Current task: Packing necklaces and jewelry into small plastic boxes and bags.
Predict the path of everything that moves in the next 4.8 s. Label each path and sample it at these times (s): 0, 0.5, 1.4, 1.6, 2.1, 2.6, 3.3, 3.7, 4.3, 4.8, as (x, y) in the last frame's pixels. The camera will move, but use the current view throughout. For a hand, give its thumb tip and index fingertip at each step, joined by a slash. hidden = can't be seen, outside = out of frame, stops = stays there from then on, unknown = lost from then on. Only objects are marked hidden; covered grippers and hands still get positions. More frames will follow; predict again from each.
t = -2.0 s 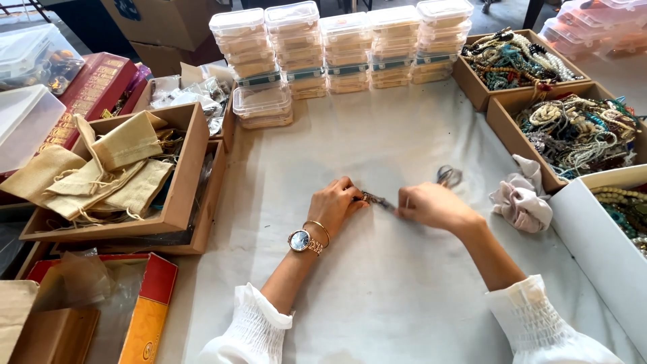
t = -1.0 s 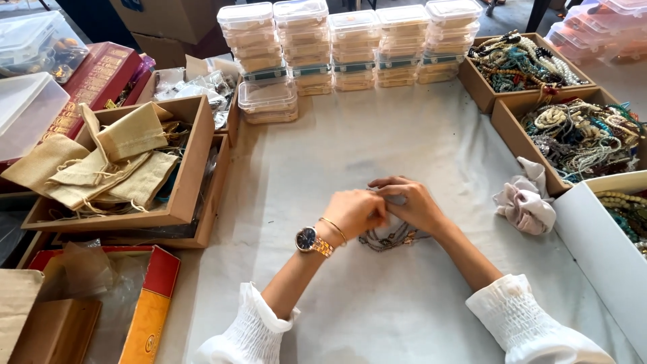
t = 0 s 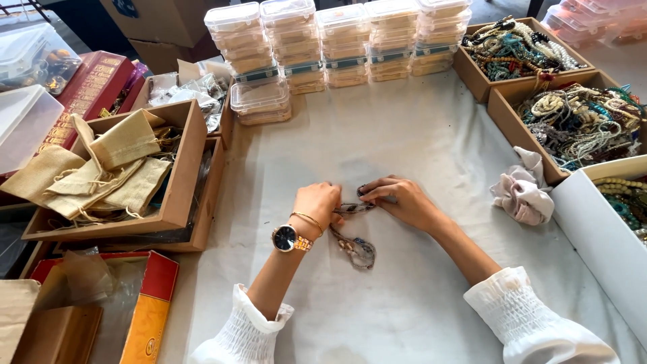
grey multi-strand beaded necklace: (353, 235) (343, 221) (342, 209) (340, 203) (345, 175) (341, 172) (339, 172) (335, 173) (364, 172) (375, 177)
left hand: (336, 224)/(328, 212) (330, 202)/(336, 195) (349, 199)/(336, 199) (334, 189)/(323, 189) (337, 168)/(329, 169) (350, 185)/(345, 187) (395, 242)/(377, 190) (401, 246)/(375, 193) (403, 262)/(375, 192) (402, 260)/(375, 191)
right hand: (374, 202)/(363, 198) (370, 203)/(360, 199) (369, 208)/(359, 199) (370, 207)/(359, 200) (370, 208)/(360, 200) (371, 208)/(361, 200) (388, 177)/(377, 167) (358, 193)/(350, 181) (373, 183)/(378, 179) (384, 193)/(382, 182)

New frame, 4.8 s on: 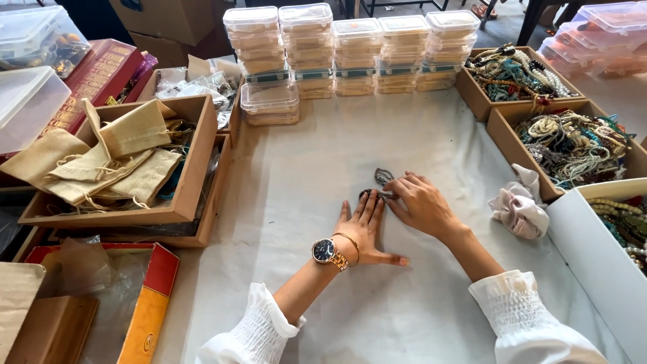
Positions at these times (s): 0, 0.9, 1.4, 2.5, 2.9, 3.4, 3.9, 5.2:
grey multi-strand beaded necklace: (381, 184) (388, 197) (392, 207) (385, 222) (375, 214) (374, 211) (370, 206) (375, 205)
left hand: (404, 267)/(379, 198) (401, 271)/(378, 198) (401, 271)/(378, 198) (415, 304)/(405, 254) (378, 256)/(360, 242) (371, 229)/(359, 204) (360, 210)/(359, 203) (367, 200)/(355, 193)
right hand: (390, 200)/(388, 189) (398, 209)/(406, 204) (398, 219)/(406, 212) (380, 214)/(371, 204) (384, 214)/(372, 204) (384, 214)/(373, 204) (384, 213)/(372, 202) (386, 204)/(381, 189)

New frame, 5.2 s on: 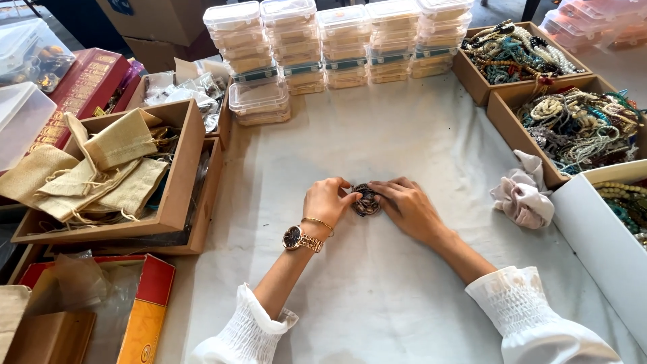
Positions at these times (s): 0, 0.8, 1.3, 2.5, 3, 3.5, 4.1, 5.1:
small clear zip bag: hidden hidden hidden hidden hidden (147, 283) (357, 210) (364, 198)
left hand: (359, 195)/(347, 188) (357, 191)/(353, 185) (350, 177)/(345, 162) outside/(212, 363) (90, 297)/(85, 295) (109, 267)/(119, 273) (371, 180)/(354, 174) (368, 169)/(367, 166)
right hand: (377, 198)/(371, 183) (381, 196)/(374, 184) (384, 187)/(381, 172) (392, 179)/(396, 170) (385, 177)/(389, 164) (388, 178)/(392, 166) (370, 187)/(360, 146) (387, 171)/(382, 166)

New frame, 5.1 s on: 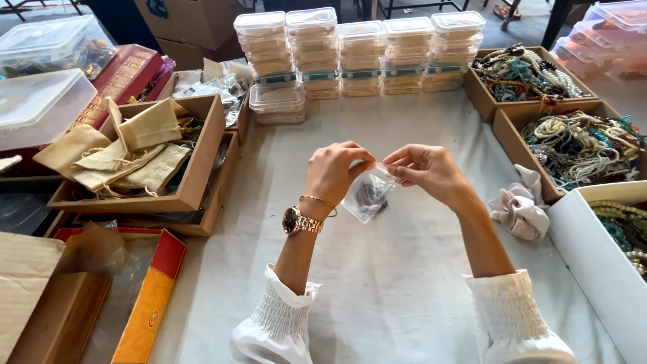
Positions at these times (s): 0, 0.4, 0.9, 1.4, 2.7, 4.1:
small clear zip bag: (368, 192) (379, 185) (377, 194) (371, 146) (378, 187) (372, 169)
left hand: (373, 164)/(373, 162) (375, 166)/(373, 154) (382, 167)/(380, 150) (388, 169)/(383, 155) (387, 179)/(375, 163) (384, 191)/(377, 151)
right hand: (391, 168)/(387, 164) (392, 165)/(387, 166) (390, 173)/(383, 174) (396, 161)/(390, 155) (388, 175)/(392, 165) (397, 155)/(393, 149)

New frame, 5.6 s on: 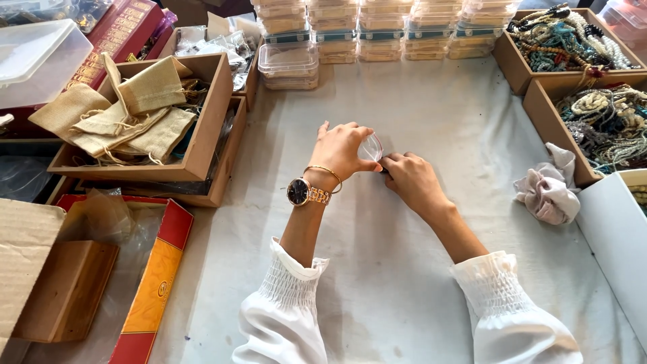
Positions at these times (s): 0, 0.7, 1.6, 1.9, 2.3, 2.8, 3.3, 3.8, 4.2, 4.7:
grey multi-strand beaded necklace: (385, 168) (409, 161) (414, 163) (418, 157) (415, 155) (410, 156) (401, 144) (409, 136) (409, 141) (404, 147)
small clear zip bag: (371, 148) (389, 157) (401, 163) (408, 160) (415, 154) (412, 152) (406, 133) (415, 123) (414, 128) (410, 134)
left hand: (378, 170)/(370, 132) (386, 173)/(393, 136) (393, 179)/(399, 147) (407, 181)/(409, 143) (423, 174)/(418, 132) (427, 165)/(414, 126) (425, 135)/(391, 98) (413, 132)/(408, 121) (409, 134)/(408, 124) (401, 119)/(398, 118)
right hand: (390, 177)/(386, 171) (412, 151)/(399, 149) (409, 161)/(412, 149) (410, 158)/(422, 133) (418, 167)/(428, 122) (418, 139)/(426, 126) (404, 154)/(414, 103) (437, 113)/(423, 101) (449, 108)/(439, 108) (423, 132)/(424, 119)

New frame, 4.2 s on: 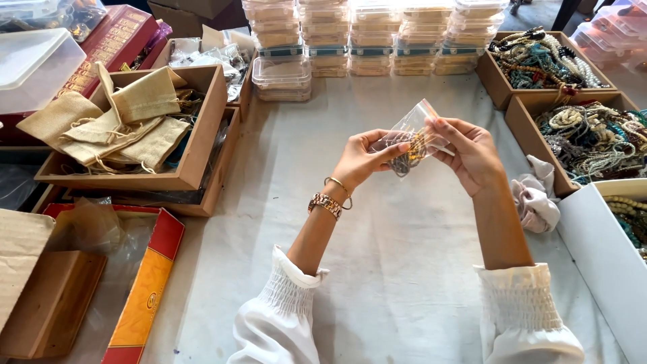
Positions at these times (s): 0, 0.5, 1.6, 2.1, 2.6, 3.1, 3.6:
left hand: (405, 145)/(403, 137) (397, 131)/(394, 130) (404, 139)/(402, 132) (393, 138)/(403, 130) (406, 143)/(406, 133) (393, 132)/(389, 126) (396, 133)/(395, 124)
right hand: (443, 122)/(432, 122) (418, 144)/(418, 131) (425, 138)/(425, 129) (430, 142)/(425, 130) (435, 137)/(425, 130) (425, 134)/(421, 131) (422, 137)/(418, 132)

